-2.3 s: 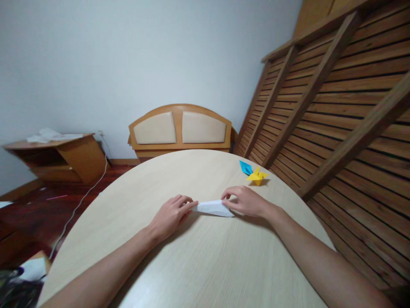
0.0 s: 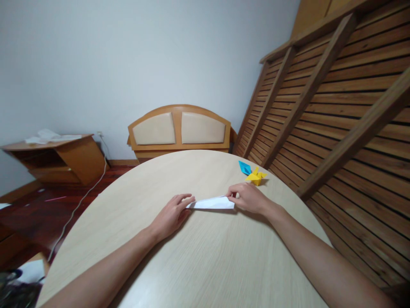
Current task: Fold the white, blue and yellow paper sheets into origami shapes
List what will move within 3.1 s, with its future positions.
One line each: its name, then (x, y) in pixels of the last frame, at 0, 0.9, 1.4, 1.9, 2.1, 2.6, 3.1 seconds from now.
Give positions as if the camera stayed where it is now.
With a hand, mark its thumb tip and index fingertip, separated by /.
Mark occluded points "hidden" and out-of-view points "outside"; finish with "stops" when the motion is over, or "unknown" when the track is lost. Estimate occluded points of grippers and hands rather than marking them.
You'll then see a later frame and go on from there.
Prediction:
white origami paper: (213, 204) (236, 183) stops
left hand: (189, 210)/(197, 198) (187, 209)/(188, 195) unknown
right hand: (230, 197)/(228, 201) (245, 187)/(246, 187) (248, 188)/(248, 185) (229, 194)/(228, 192) (205, 214)/(204, 199) (201, 223)/(201, 199) (205, 215)/(205, 196)

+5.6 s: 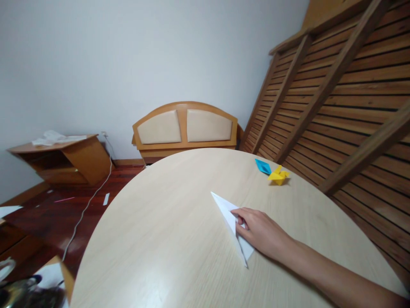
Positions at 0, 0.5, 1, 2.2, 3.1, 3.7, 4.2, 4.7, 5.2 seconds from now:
white origami paper: (233, 224) (233, 236) (227, 237) (233, 239) (236, 230) (242, 237) (241, 234) (246, 242) (255, 256)
right hand: (236, 222)/(230, 218) (222, 225)/(220, 214) (219, 211)/(223, 212) (218, 221)/(217, 207) (236, 198)/(231, 198) (233, 201)/(231, 201) (243, 188)/(241, 191) (248, 183)/(245, 182) (246, 193)/(243, 191)

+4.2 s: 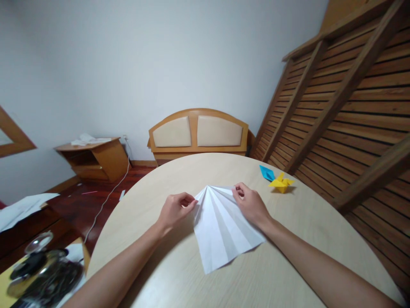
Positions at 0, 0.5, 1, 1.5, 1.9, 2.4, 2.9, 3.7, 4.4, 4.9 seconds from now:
white origami paper: (222, 226) (224, 232) (229, 244) (227, 246) (225, 247) (225, 245) (234, 245) (222, 228) (207, 199) (207, 199)
yellow origami paper crane: (281, 183) (281, 183) (281, 183) (281, 183) (281, 183) (281, 183) (281, 183) (275, 178) (216, 210) (215, 211)
left hand: (197, 201)/(196, 204) (191, 196)/(190, 191) (204, 209)/(203, 209) (201, 209)/(202, 210) (199, 209)/(202, 211) (198, 206)/(198, 206) (219, 236)/(225, 216) (206, 228)/(213, 207) (225, 221)/(220, 201) (223, 219)/(218, 202)
right hand: (233, 189)/(232, 192) (236, 184)/(235, 184) (232, 192)/(231, 191) (237, 202)/(232, 202) (239, 204)/(238, 204) (238, 205)/(240, 206) (277, 176)/(275, 171) (285, 174)/(281, 172) (224, 201)/(223, 199) (219, 221)/(217, 197)

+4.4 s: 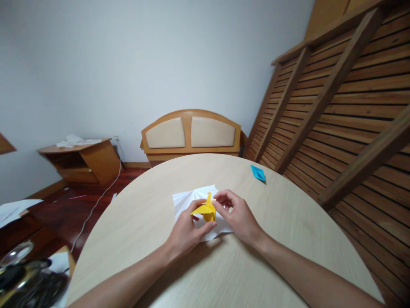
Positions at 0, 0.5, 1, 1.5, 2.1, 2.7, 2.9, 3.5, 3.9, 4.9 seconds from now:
yellow origami paper crane: (207, 210) (205, 211) (205, 218) (208, 215) (202, 206) (204, 205) (203, 203) (203, 208) stops
left hand: (215, 221)/(210, 202) (212, 220)/(208, 202) (215, 230)/(213, 212) (213, 227)/(210, 208) (206, 214)/(195, 204) (206, 213)/(192, 192) (203, 211)/(192, 190) (205, 213)/(198, 215) (204, 211)/(199, 214) (202, 217)/(201, 220)
right hand: (213, 202)/(213, 199) (208, 221)/(207, 198) (211, 215)/(209, 208) (215, 201)/(215, 194) (207, 208)/(215, 191) (208, 210)/(209, 207) (209, 209)/(209, 207) (207, 210)/(207, 210) (206, 214)/(207, 212) (207, 214)/(206, 210)

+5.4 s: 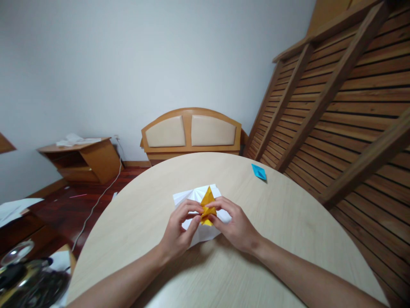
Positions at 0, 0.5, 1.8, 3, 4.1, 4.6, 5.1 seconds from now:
left hand: (200, 216)/(206, 215) (194, 211)/(197, 211) (204, 207)/(192, 209) (204, 212)/(192, 216) (202, 210)/(196, 218) stops
right hand: (207, 215)/(205, 211) (206, 220)/(204, 213) (209, 214)/(206, 209) (220, 206)/(211, 202) (215, 211)/(209, 210) (206, 219)/(209, 222) (208, 214)/(207, 219)

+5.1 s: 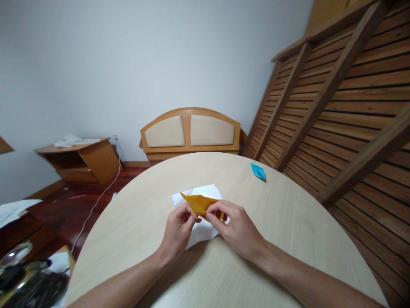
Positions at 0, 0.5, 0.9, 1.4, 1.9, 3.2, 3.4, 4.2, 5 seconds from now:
yellow origami paper crane: (202, 206) (213, 202) (214, 208) (204, 204) (201, 206) (206, 207) (206, 210) (206, 203) (208, 238)
left hand: (203, 211)/(197, 219) (198, 207)/(190, 203) (202, 213)/(201, 199) (195, 202)/(194, 201) (200, 206)/(199, 206) (199, 206)/(200, 207) (200, 205)/(202, 204) (187, 198)/(189, 189) unknown
right hand: (207, 214)/(206, 218) (230, 190)/(228, 195) (222, 189)/(222, 192) (209, 217)/(210, 196) (214, 212)/(204, 206) (214, 215)/(209, 206) (211, 222)/(208, 210) (218, 212)/(212, 210) (223, 209)/(218, 210)

